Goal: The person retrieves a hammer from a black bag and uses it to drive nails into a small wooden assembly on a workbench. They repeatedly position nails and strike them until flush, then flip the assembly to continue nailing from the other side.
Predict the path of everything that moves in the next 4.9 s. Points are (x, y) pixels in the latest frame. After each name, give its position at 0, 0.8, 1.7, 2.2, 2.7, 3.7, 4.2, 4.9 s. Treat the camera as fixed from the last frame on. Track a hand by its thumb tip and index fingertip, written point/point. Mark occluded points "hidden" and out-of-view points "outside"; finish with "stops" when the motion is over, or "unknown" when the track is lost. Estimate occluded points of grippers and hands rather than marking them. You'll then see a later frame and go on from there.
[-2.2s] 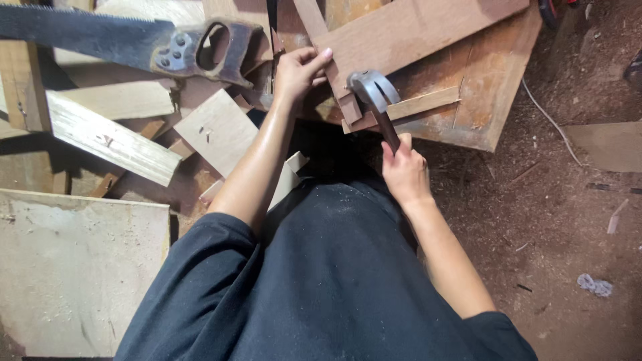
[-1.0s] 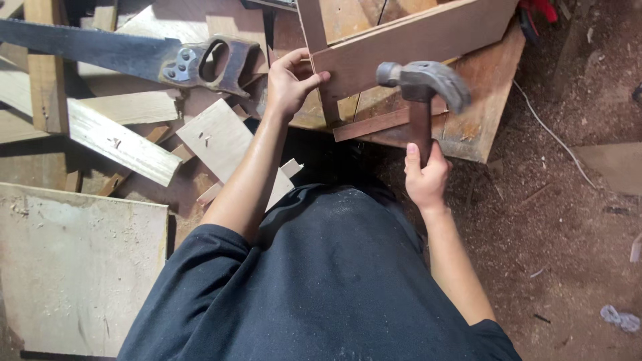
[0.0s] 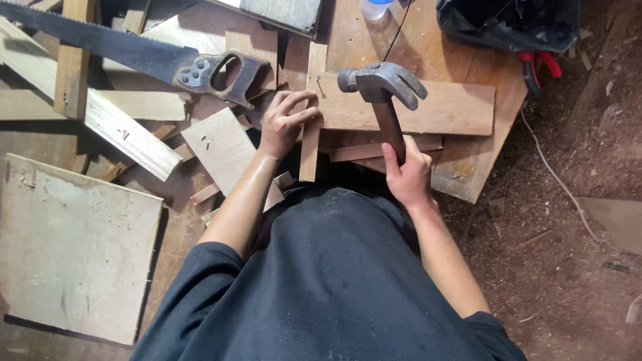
claw hammer with wooden handle: (387, 117) (383, 119) (346, 90) (369, 99) (398, 101) (402, 114) (494, 80) (497, 61)
reddish plank with nailed cross strip: (393, 107) (413, 112) (416, 105) (418, 104) (420, 104) (430, 106) (448, 112) (453, 111)
left hand: (305, 115)/(316, 109) (349, 132)/(352, 115) (352, 128)/(356, 113) (350, 126)/(354, 113) (352, 128)/(354, 115) (353, 131)/(355, 119) (387, 150)/(354, 128) (386, 153)/(366, 136)
right hand: (384, 143)/(391, 141) (386, 130)/(393, 121) (355, 111)/(371, 107) (374, 121)/(390, 113) (398, 121)/(414, 116) (405, 132)/(418, 124) (493, 91)/(507, 74) (498, 76)/(512, 51)

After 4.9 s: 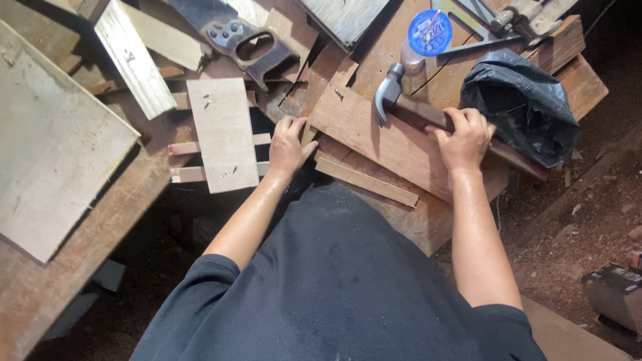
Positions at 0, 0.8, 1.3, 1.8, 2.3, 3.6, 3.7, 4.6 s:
reddish plank with nailed cross strip: (383, 138) (384, 141) (384, 140) (382, 143) (383, 146) (382, 151) (384, 152) (372, 150)
left hand: (315, 145)/(304, 120) (319, 138)/(308, 121) (318, 137)/(307, 120) (317, 138)/(305, 120) (322, 141)/(305, 115) (321, 138)/(311, 112) (323, 140)/(311, 112) (474, 162)/(474, 162)
right hand: (429, 129)/(446, 114) (385, 174)/(403, 126) (382, 172)/(399, 126) (379, 174)/(399, 129) (376, 175)/(396, 128) (374, 179)/(402, 128) (373, 181)/(403, 128) (525, 186)/(533, 176)

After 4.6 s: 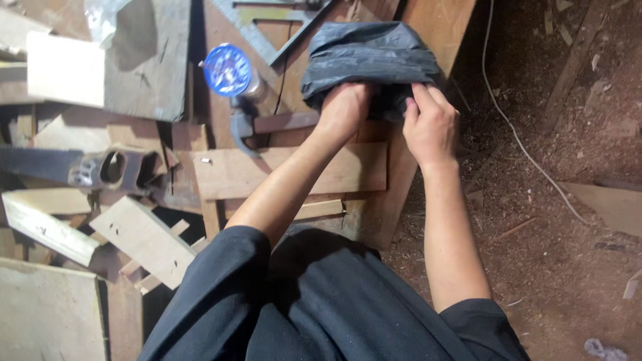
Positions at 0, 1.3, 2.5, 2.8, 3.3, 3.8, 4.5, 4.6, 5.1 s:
small metal nail: hidden hidden (215, 189) (219, 189) (317, 148) hidden hidden hidden hidden
left hand: (365, 97)/(368, 93) (373, 91)/(373, 77) (204, 196)/(205, 186) (214, 191)/(216, 185) (312, 155)/(312, 147) (367, 99)/(357, 101) (384, 72)/(379, 68) (389, 67)/(388, 58) (339, 114)/(339, 109)
right hand: (409, 98)/(409, 81) (385, 74)/(390, 68) (227, 188)/(227, 188) (230, 196)/(229, 196) (311, 165)/(308, 168) (392, 85)/(395, 72) (416, 84)/(418, 74) (416, 85)/(419, 74) (370, 108)/(366, 101)

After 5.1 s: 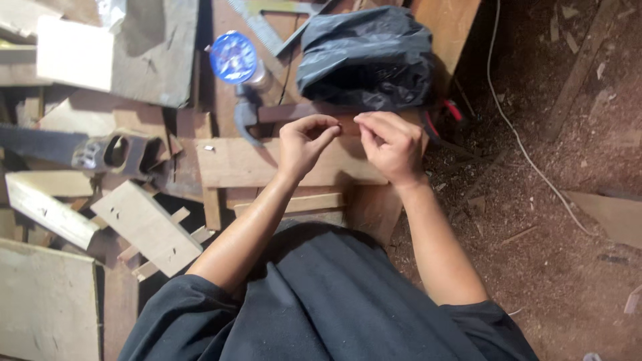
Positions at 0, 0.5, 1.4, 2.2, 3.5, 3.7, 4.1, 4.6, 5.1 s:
claw hammer with wooden handle: (293, 112) (293, 112) (293, 112) (273, 73) (239, 176) (231, 171) (239, 164) (229, 170) (252, 152)
thin loose wooden strip: (299, 204) (269, 196) (245, 182) (251, 171) stops
small metal nail: (341, 129) (199, 184) (163, 173) (158, 168) (165, 157) (167, 163) (169, 165) (175, 159) (184, 151)
left hand: (336, 126)/(337, 122) (190, 179)/(182, 167) (167, 179)/(161, 172) (159, 171)/(152, 166) (165, 160)/(161, 154) (166, 166)/(161, 161) (170, 169)/(164, 163) (177, 164)/(171, 159) (187, 160)/(180, 149)
right hand: (364, 123)/(361, 116) (258, 216)/(249, 193) (226, 202)/(221, 191) (260, 97)/(245, 76) (199, 216)/(212, 215) (198, 209)/(202, 193) (211, 198)/(215, 186) (196, 203)/(197, 189) (223, 192)/(227, 178)

